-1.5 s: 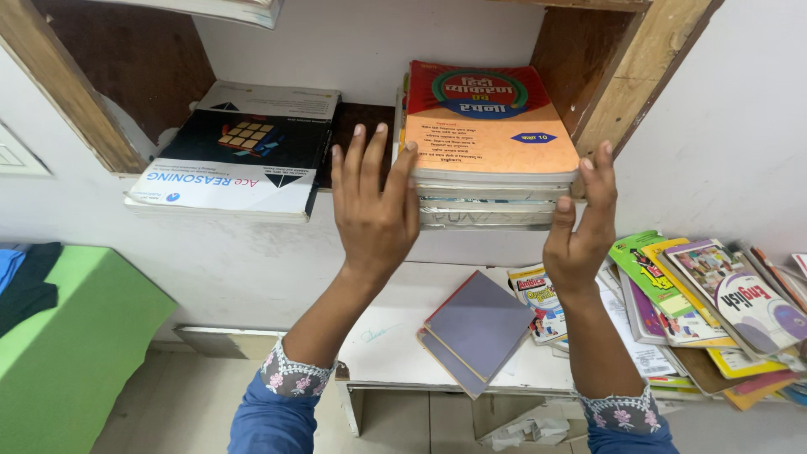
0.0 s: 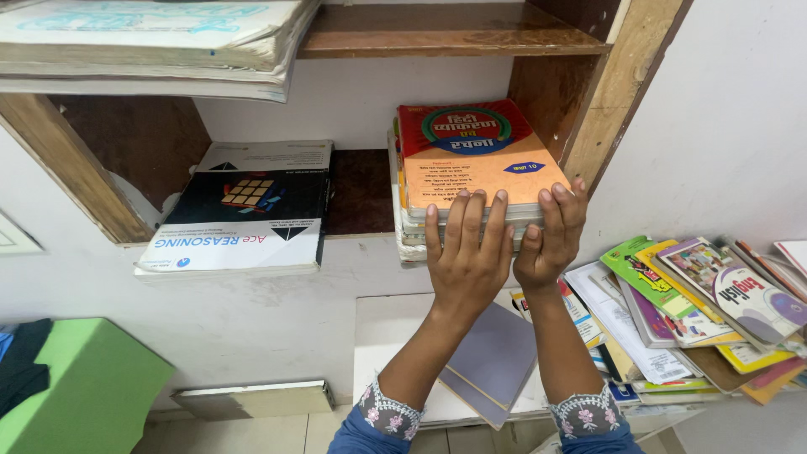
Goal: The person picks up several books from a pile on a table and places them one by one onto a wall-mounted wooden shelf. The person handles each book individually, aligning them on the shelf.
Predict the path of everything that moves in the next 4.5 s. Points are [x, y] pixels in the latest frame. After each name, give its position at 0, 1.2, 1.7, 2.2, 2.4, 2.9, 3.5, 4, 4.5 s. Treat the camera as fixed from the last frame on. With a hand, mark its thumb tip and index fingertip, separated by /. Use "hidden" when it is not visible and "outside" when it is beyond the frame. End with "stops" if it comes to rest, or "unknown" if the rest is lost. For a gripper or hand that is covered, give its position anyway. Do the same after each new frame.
red and orange Hindi grammar book: [477, 151] [532, 164] stops
left hand: [507, 226]/[499, 195] [616, 290]/[608, 266] [751, 374]/[741, 336] [756, 358]/[751, 323] [752, 354]/[749, 318] [754, 342]/[749, 312] [763, 345]/[754, 309] [755, 338]/[764, 317] [747, 334]/[757, 312]
right hand: [535, 224]/[543, 194] [677, 355]/[687, 314] [753, 388]/[748, 356] [772, 355]/[768, 336] [773, 333]/[764, 317] [806, 315]/[799, 307] [794, 294]/[792, 287] [788, 294]/[785, 287] [787, 290]/[784, 284]

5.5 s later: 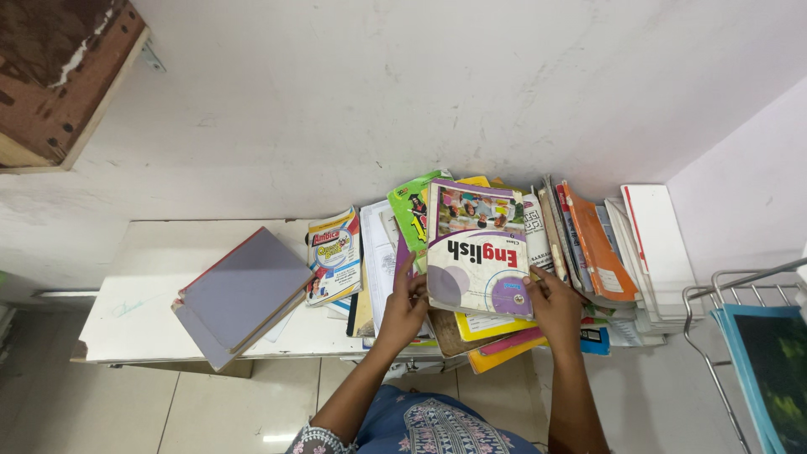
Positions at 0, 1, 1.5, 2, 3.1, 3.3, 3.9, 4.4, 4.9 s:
purple and white English textbook: [478, 248] [457, 259] [418, 250] [363, 265] [199, 323] [167, 314] [98, 275] [76, 262] [53, 248]
left hand: [423, 299]/[413, 255] [417, 272]/[429, 279] [391, 282]/[383, 275] [337, 304]/[329, 291] [101, 433]/[119, 391] [69, 422]/[82, 389] outside outside outside
right hand: [526, 280]/[535, 267] [504, 295]/[509, 264] [474, 290]/[476, 252] [407, 299]/[408, 262] [226, 382]/[253, 325] [194, 375]/[220, 320] [136, 352]/[166, 285] [113, 373]/[147, 288] [103, 370]/[90, 310]

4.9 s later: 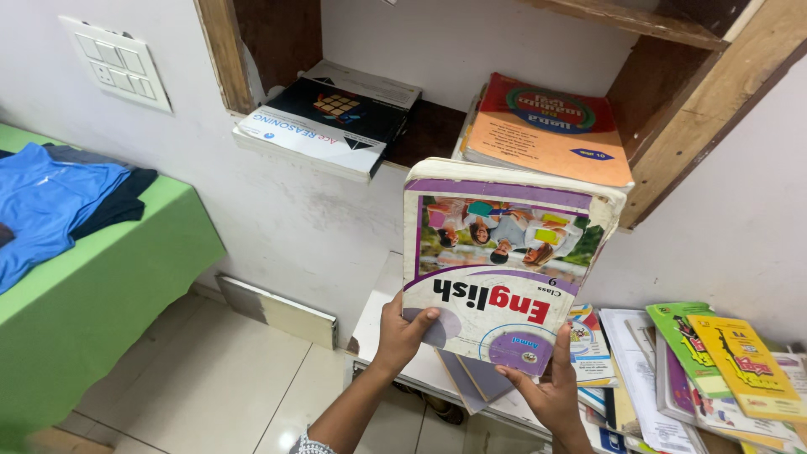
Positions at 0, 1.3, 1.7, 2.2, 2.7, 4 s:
purple and white English textbook: [502, 267] [361, 163] [368, 146] [373, 143] [377, 149] [381, 153]
left hand: [437, 309]/[431, 294] [294, 205]/[279, 157] [304, 171]/[299, 142] [308, 162]/[305, 132] [309, 160]/[307, 132] [319, 179]/[317, 142]
right hand: [507, 372]/[567, 324] [299, 188]/[326, 161] [315, 172]/[339, 154] [317, 162]/[345, 145] [320, 170]/[354, 153] [341, 177]/[363, 155]

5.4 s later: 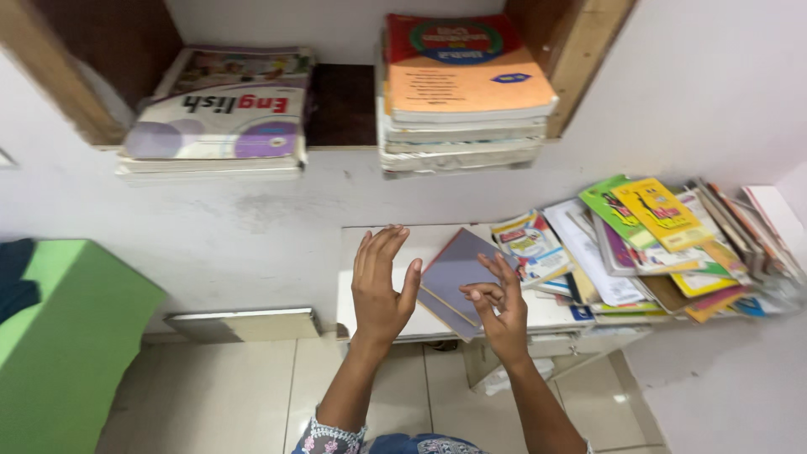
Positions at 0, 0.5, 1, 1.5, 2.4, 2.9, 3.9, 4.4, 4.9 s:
yellow B.A. guide book: [659, 213] [659, 213] [659, 213] [659, 213] [659, 212] [653, 229] [635, 220] [603, 226] [528, 235]
left hand: [417, 261]/[403, 233] [567, 296]/[555, 268] [650, 292]/[642, 267] [660, 259]/[653, 239] [670, 248]/[652, 245] [661, 249]/[646, 252] [645, 252]/[627, 241] [609, 263]/[594, 255] [529, 289]/[512, 276]
right hand: [476, 291]/[496, 252] [626, 328]/[627, 306] [695, 334]/[697, 318] [691, 286]/[689, 273] [698, 235]/[707, 222] [685, 253]/[691, 234] [663, 235]/[649, 223] [634, 242]/[621, 227] [582, 306]/[592, 231]

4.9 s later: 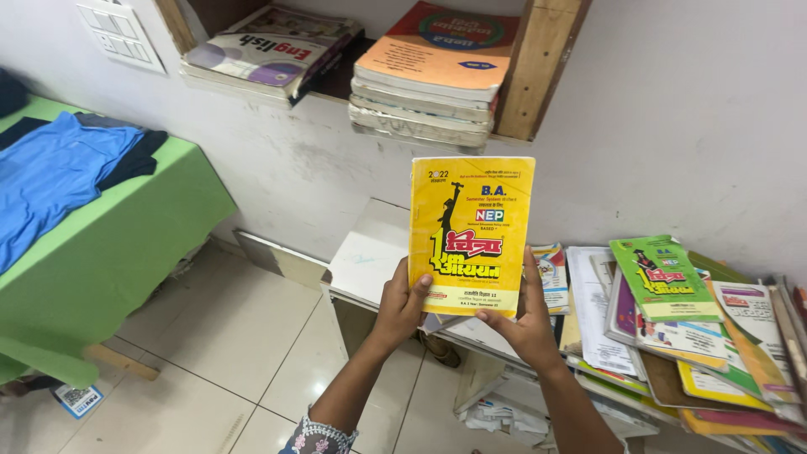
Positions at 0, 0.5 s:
yellow B.A. guide book: [470, 236] [456, 139]
left hand: [429, 273]/[431, 262] [407, 195]/[412, 177]
right hand: [481, 313]/[525, 248] [469, 252]/[513, 168]

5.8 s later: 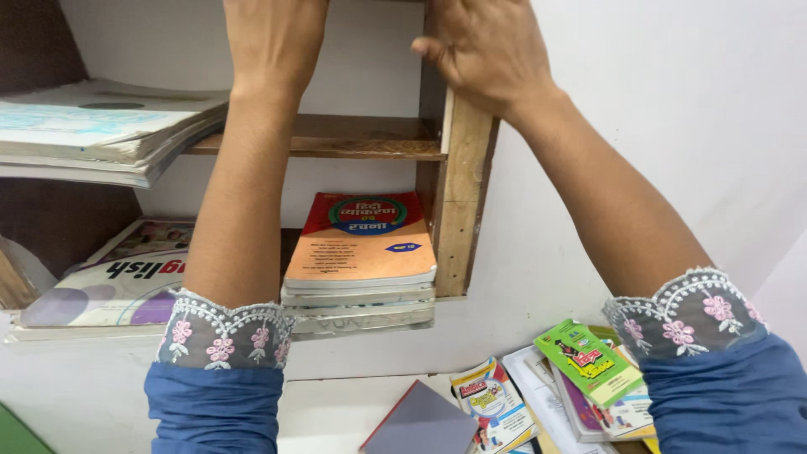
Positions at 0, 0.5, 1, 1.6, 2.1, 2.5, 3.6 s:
green B.A. guide book: [589, 361] [589, 361] [589, 361] [589, 361] [582, 352] [577, 362] [564, 359]
right hand: [425, 39]/outside [611, 168]/[600, 123] [760, 220]/[777, 197] [644, 325]/[658, 295] [614, 374]/[614, 360] [607, 389]/[610, 373] [599, 375]/[591, 357]

